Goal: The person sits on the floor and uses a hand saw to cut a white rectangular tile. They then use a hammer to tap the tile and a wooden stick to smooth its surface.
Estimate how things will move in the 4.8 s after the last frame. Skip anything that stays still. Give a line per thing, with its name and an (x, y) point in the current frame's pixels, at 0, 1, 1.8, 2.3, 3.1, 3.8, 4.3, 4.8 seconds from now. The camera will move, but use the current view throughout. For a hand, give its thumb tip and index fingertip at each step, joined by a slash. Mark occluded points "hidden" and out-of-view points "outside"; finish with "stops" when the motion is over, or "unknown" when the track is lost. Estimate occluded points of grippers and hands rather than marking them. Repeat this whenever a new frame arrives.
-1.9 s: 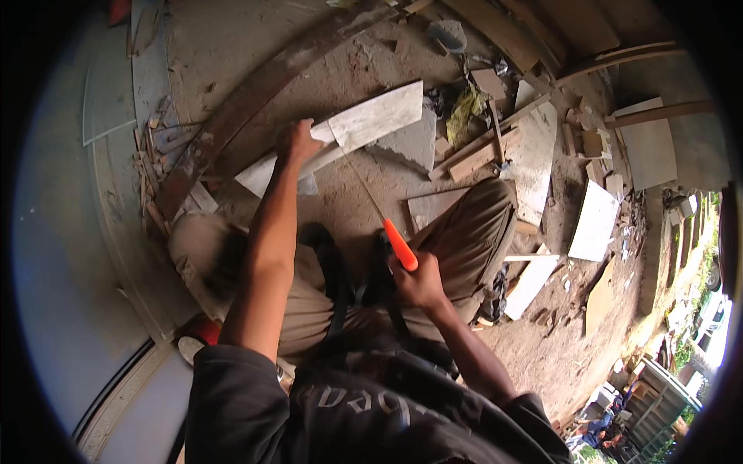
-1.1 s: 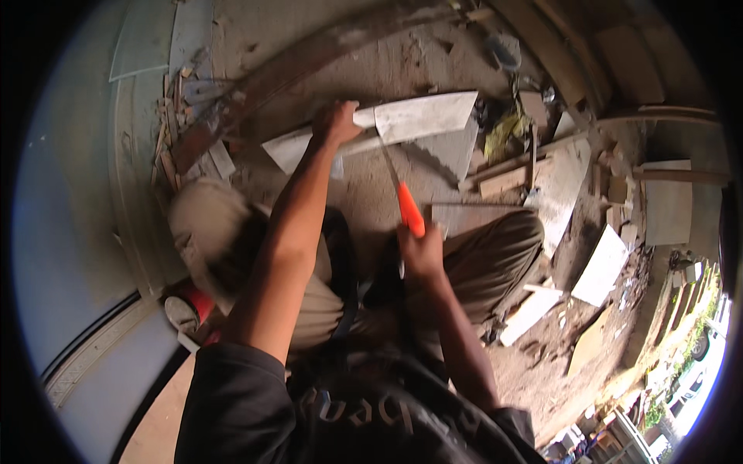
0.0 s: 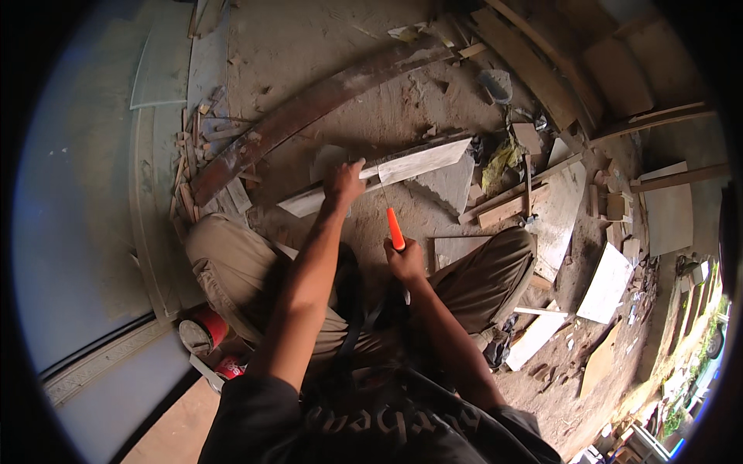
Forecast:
hand saw with orange handle: (392, 217) (394, 219) (398, 244) (399, 226) (405, 250) (408, 256) (393, 223) (400, 241)
left hand: (360, 178)/(360, 158) (365, 174)/(361, 153) (355, 171)/(345, 147) (362, 178)/(350, 150) (359, 178)/(348, 151) (359, 173)/(347, 144) stops
right hand: (387, 243)/(392, 249) (396, 247)/(403, 253) (397, 282)/(401, 282) (396, 257)/(400, 261) (404, 278)/(408, 283) (405, 277)/(408, 277) (393, 262)/(398, 267) (398, 274)/(399, 271)

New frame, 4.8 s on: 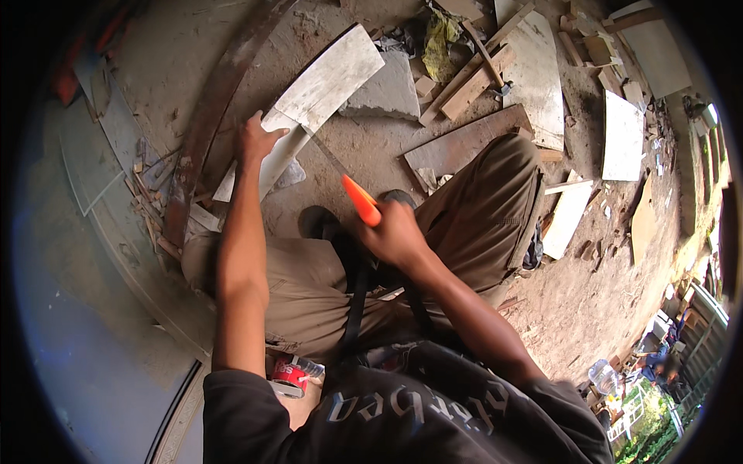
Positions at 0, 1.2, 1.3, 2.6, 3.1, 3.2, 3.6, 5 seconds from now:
hand saw with orange handle: (347, 182) (332, 174) (325, 171) (346, 181) (359, 191) (352, 195) (385, 228) (431, 197)
white rectangular board: (297, 116) (293, 117) (293, 120) (295, 118) (309, 126) (312, 128) (312, 133) (254, 166)
left hand: (285, 131)/(258, 112) (282, 132)/(257, 113) (280, 132)/(256, 113) (288, 133)/(263, 115) (301, 137)/(283, 120) (303, 139)/(286, 121) (300, 142)/(281, 146) (232, 214)/(253, 177)
right hand: (361, 219)/(363, 214) (342, 211)/(350, 208) (343, 213)/(351, 210) (365, 223)/(374, 222) (377, 226)/(385, 219) (366, 232)/(377, 224) (406, 270)/(413, 254) (432, 236)/(426, 225)

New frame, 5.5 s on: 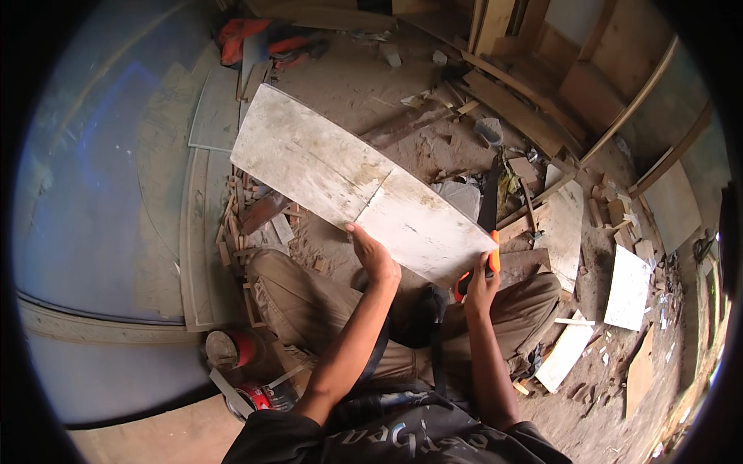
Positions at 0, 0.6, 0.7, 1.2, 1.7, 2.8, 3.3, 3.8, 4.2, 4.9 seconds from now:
hand saw with orange handle: (490, 220) (508, 245) (514, 248) (464, 249) (426, 233) (417, 229) (421, 216) (423, 215) (418, 218) (421, 212)
white rectangular board: (366, 195) (383, 225) (382, 217) (406, 212) (408, 214) (409, 223) stops
left hand: (345, 225)/(355, 215) (333, 228)/(346, 221) (336, 227)/(348, 218) (381, 229)/(386, 238) (398, 206)/(392, 200) (406, 207)/(398, 204) (401, 207)/(398, 206) stops
right hand: (484, 254)/(477, 252) (495, 255)/(496, 260) (498, 260)/(499, 263) (458, 279)/(461, 281) (423, 255)/(426, 266) (411, 245)/(416, 256) (417, 232)/(423, 248) (420, 233)/(425, 247) (416, 233)/(423, 244) (418, 231)/(422, 241)

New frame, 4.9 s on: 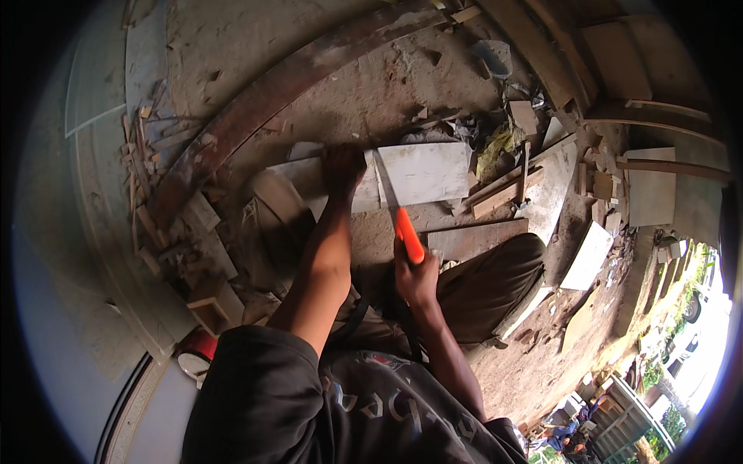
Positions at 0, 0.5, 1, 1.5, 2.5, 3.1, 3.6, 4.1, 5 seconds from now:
hand saw with orange handle: (401, 212) (405, 246) (396, 214) (421, 225) (393, 196) (397, 203) (407, 247) (406, 201) (411, 253)
right hand: (398, 250)/(402, 260) (401, 262)/(405, 272) (397, 250)/(401, 263) (416, 257)/(416, 271) (393, 243)/(398, 248) (397, 250)/(400, 257) (400, 275)/(401, 277) (403, 238)/(407, 250) (401, 283)/(403, 289)

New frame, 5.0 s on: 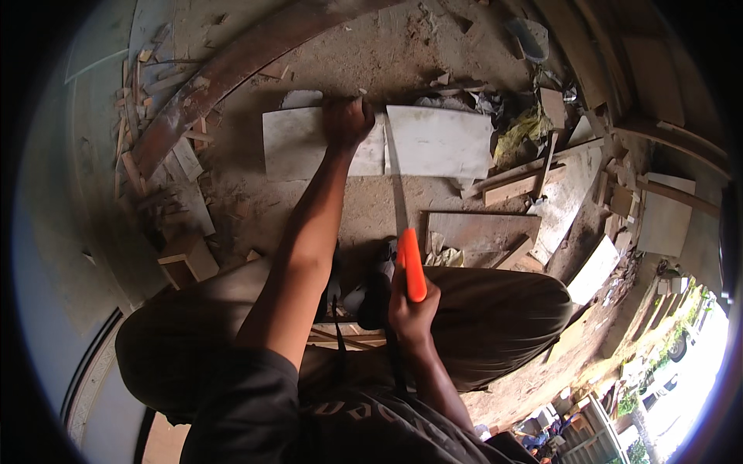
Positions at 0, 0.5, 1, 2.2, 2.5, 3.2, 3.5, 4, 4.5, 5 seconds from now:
hand saw with orange handle: (406, 232) (424, 246) (400, 339) (524, 312) (452, 342) (393, 297) (377, 305) (473, 208) (492, 175) (485, 198)
white rectangular board: (378, 142) (381, 155) (356, 158) (235, 235) (234, 324) (249, 264) (216, 279) (262, 242) (284, 248) (340, 220)
white board offcut: hidden hidden hidden (385, 171) (351, 298) (373, 299) (354, 305) (411, 228) (452, 134) (459, 133)
left hand: (364, 95)/(357, 98) (368, 106)/(357, 109) (335, 101)/(326, 115) (361, 155)/(315, 148) (379, 270)/(318, 244) (370, 216)/(333, 215) (374, 256)/(330, 258) (256, 149)/(258, 161) (249, 170)/(272, 199) (321, 150)/(325, 157)
right hand: (390, 266)/(391, 273) (419, 280)/(419, 291) (394, 351)/(395, 352) (464, 306)/(477, 281) (405, 335)/(420, 306) (391, 308)/(398, 275) (372, 312)/(388, 286) (452, 203)/(460, 203) (479, 181)/(485, 180) (445, 216)/(431, 191)

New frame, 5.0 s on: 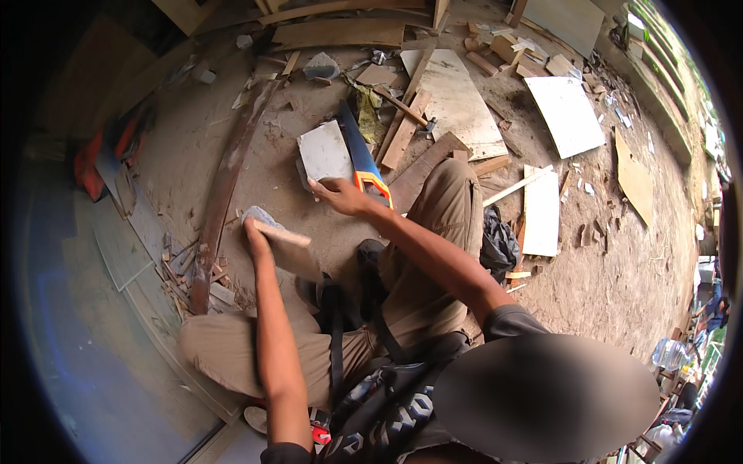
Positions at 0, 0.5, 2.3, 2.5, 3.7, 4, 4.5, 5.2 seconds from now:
white rectangular board: (288, 249) (331, 216) (202, 224) (203, 238) (195, 256) (191, 286) (183, 297) (219, 273)
light brown wooden plank: (405, 130) (405, 130) (334, 97) (322, 100) (259, 142) (213, 183) (194, 199) (237, 146)
left hand: (242, 220)/(253, 224) (318, 202)/(313, 197) (152, 205)/(168, 201) (154, 217)/(167, 216) (145, 247)/(154, 248) (144, 283)/(153, 284) (142, 308)/(150, 306) (184, 293)/(189, 287)
right hand: (306, 193)/(315, 193) (354, 204)/(357, 193) (314, 107)/(316, 88) (303, 115)/(304, 105) (249, 200)/(244, 188) (213, 229)/(211, 211) (207, 235)/(207, 223) (219, 190)/(227, 183)

